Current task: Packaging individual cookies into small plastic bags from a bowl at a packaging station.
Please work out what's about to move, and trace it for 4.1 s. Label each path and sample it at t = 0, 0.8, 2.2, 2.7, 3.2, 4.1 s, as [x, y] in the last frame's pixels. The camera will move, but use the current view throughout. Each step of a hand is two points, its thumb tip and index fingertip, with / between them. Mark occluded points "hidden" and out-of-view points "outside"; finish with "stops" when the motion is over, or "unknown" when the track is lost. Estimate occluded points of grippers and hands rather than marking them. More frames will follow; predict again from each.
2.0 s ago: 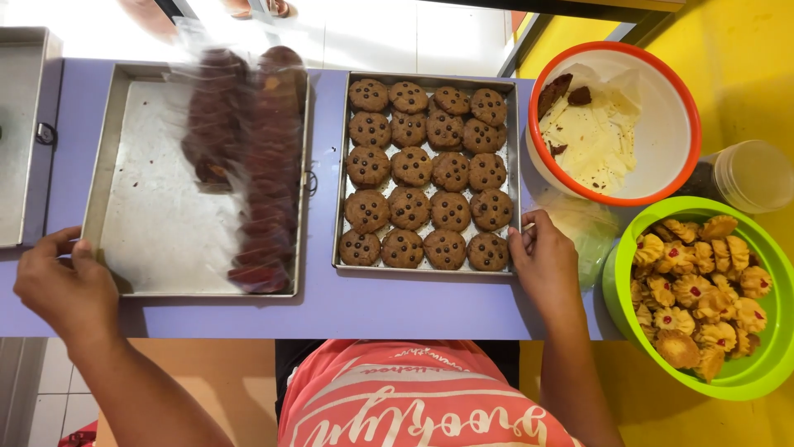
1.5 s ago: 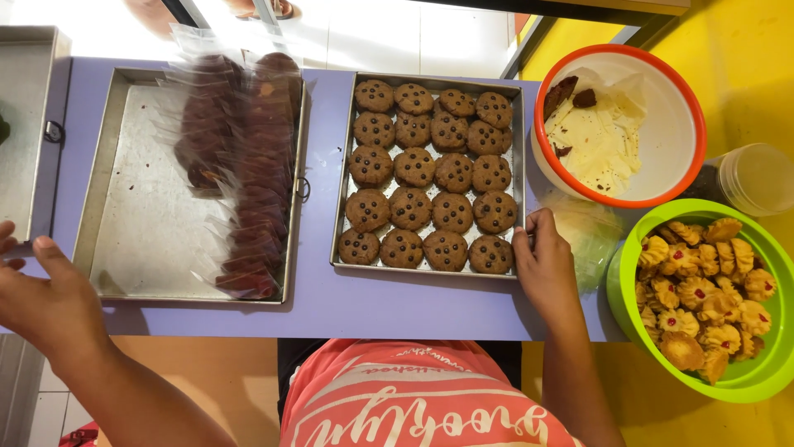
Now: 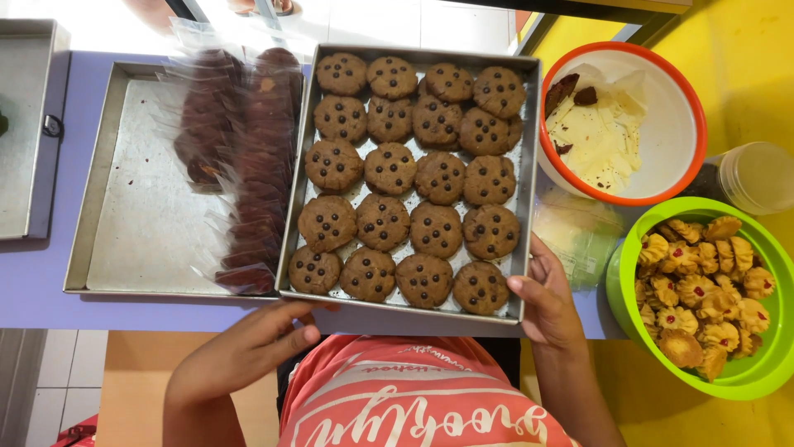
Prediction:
metal tray of chocolate chip cookies: [412, 181] [643, 106] [563, 109] [404, 139] [404, 158] [411, 154]
left hand: [318, 328]/[340, 315] [478, 119]/[524, 138] [445, 142]/[497, 135] [369, 252]/[386, 212] [374, 279]/[381, 253] [374, 265]/[373, 271]
right hand: [508, 281]/[501, 227] [617, 210]/[642, 186] [575, 214]/[595, 192] [511, 213]/[500, 177] [515, 223]/[499, 192] outside

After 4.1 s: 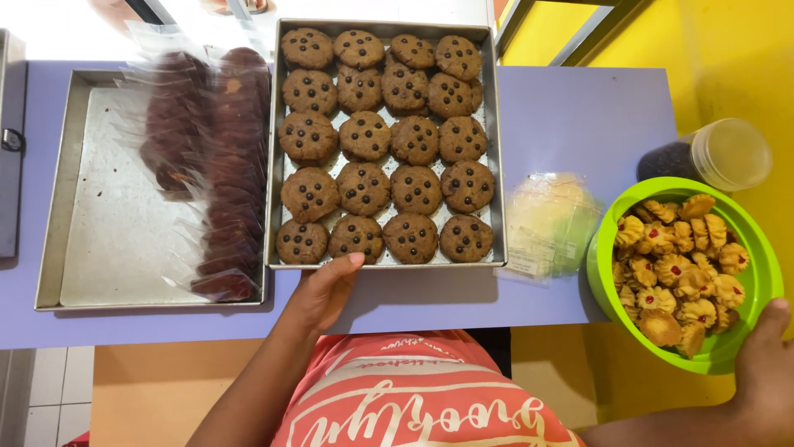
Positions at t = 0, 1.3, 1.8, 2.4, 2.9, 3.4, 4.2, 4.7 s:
metal tray of chocolate chip cookies: [385, 144] [601, 108] [620, 106] [624, 110] stops
green bowl of jam cookies: [684, 273] [737, 332] [702, 289] [623, 194] [369, 151] [380, 127] stops
stack of small clear plastic bags: [548, 226] [548, 226] [548, 226] [548, 226] [548, 226] [548, 226] [554, 247] [558, 246]
left hand: [357, 260]/[356, 265] [550, 176]/[546, 172] [607, 203]/[573, 197] [493, 195]/[527, 205] [280, 241]/[311, 209] [352, 225]/[350, 210] [364, 192]/[353, 198] [370, 195]/[363, 195]
right hand: [781, 303]/[781, 339] [791, 396]/[787, 365] unknown

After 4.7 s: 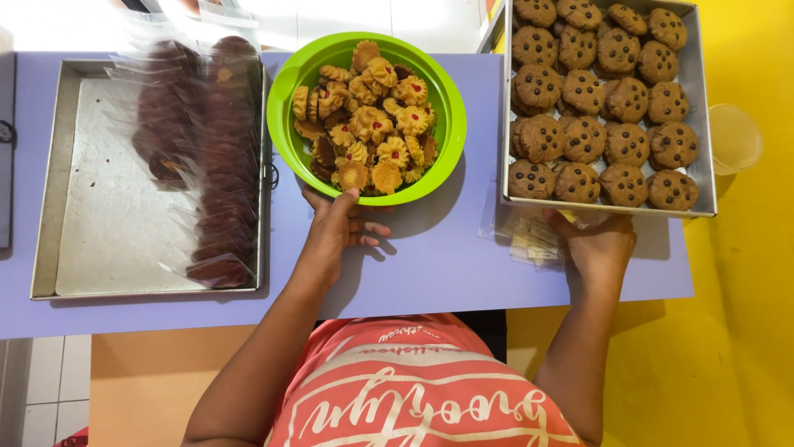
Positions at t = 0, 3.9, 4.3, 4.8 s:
clear lidded jar of chocolate chips: [733, 139] [745, 242] [519, 172] [533, 101]
stack of small clear plastic bags: [540, 233] [453, 197] stops
left hand: [355, 185]/[349, 186] [561, 168]/[569, 197] [373, 321]/[402, 302] [140, 317]/[169, 256]
right hand: [543, 213]/[601, 197] [733, 316]/[747, 256] [478, 214]/[585, 112] [486, 124]/[584, 47]

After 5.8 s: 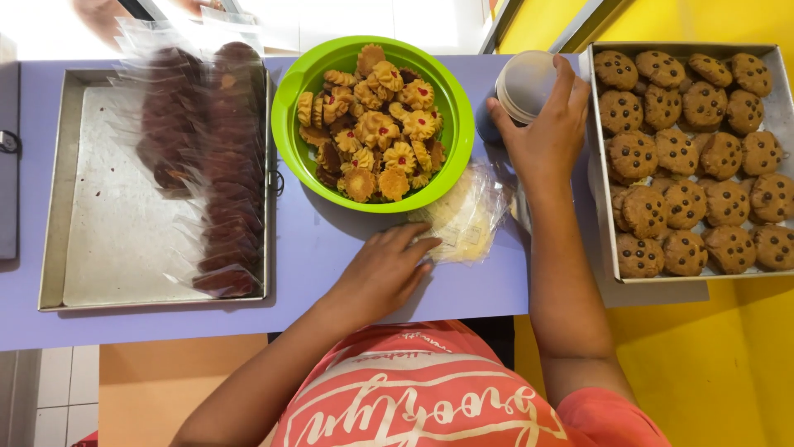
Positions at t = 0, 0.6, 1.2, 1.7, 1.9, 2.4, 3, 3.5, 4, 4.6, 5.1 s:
stack of small clear plastic bags: [464, 214] [464, 214] [450, 224] [462, 236] [462, 236] [474, 214] [475, 212] [473, 215] [462, 213] stops
left hand: [429, 265]/[437, 241] [401, 253]/[435, 222] [416, 239]/[430, 226] [413, 201]/[434, 186] [445, 222]/[467, 206] [473, 289]/[473, 229] [472, 280]/[468, 226] [469, 286]/[447, 205] [452, 263]/[450, 217] [452, 260]/[450, 228] [448, 244]/[452, 234]
right hand: [492, 102]/[556, 60] [502, 116]/[557, 74] [484, 118]/[485, 103] [446, 197]/[447, 166] [468, 184]/[462, 161] [503, 208]/[551, 188] [509, 212]/[530, 195] [481, 216]/[513, 180] [493, 192]/[494, 180] [487, 197]/[486, 190] [489, 196]/[484, 191]

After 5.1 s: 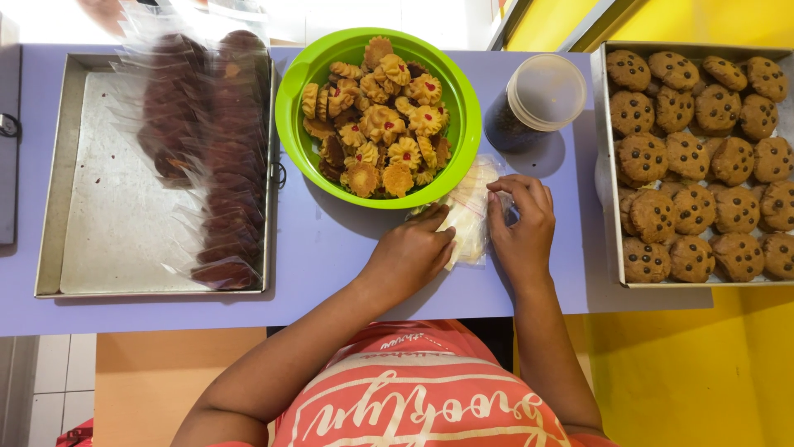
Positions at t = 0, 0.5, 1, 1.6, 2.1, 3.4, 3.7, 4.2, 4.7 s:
stack of small clear plastic bags: [466, 211] [467, 211] [467, 213] [445, 227] stops
single small clear plastic bag: hidden hidden hidden [458, 237] [462, 236] [406, 89] [401, 118] [377, 102] [370, 89]
left hand: [452, 243]/[456, 232] [449, 251]/[449, 238] [447, 235]/[446, 239] [453, 242]/[454, 232] [460, 237]/[457, 232] [372, 110]/[367, 74] [393, 124]/[401, 117] [376, 103]/[376, 102] [341, 102]/[317, 80]
right hand: [495, 195]/[491, 190] [492, 194]/[488, 190] [493, 195]/[488, 192] [458, 239]/[467, 222] [459, 261]/[469, 215] [420, 108]/[445, 75] [410, 110]/[410, 104] [388, 120]/[380, 104] [401, 119]/[404, 86]

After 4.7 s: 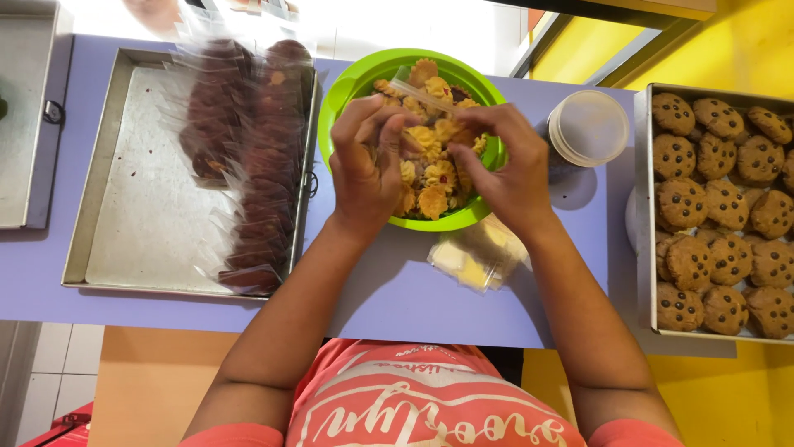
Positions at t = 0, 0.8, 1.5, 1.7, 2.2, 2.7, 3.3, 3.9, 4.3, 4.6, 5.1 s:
single small clear plastic bag: [424, 114] [436, 109] [452, 130] [451, 134] [459, 143] [463, 149] [459, 155] [471, 146] [473, 147] [472, 143] [447, 153]
flower-shaped jam cookie: hidden [495, 126] [476, 165] [466, 175] [470, 170] [471, 177] [469, 184] [489, 143] [482, 143] [477, 138] [450, 143]
left hand: [396, 125]/[378, 103] [421, 123]/[439, 98] [440, 137]/[457, 131] [440, 137]/[462, 121] [439, 147]/[481, 121] [444, 153]/[495, 123] [445, 139]/[455, 137] [458, 151]/[460, 146] [454, 149]/[476, 145] [446, 149]/[476, 145] [427, 138]/[441, 135]
right hand: [448, 144]/[457, 113] [511, 134]/[512, 119] [469, 175]/[480, 149] [455, 184]/[465, 158] [461, 182]/[471, 155] [467, 189]/[472, 163] [463, 197]/[469, 172] [483, 151]/[503, 126] [486, 148]/[496, 120] [484, 147]/[495, 121] [460, 141]/[460, 125]

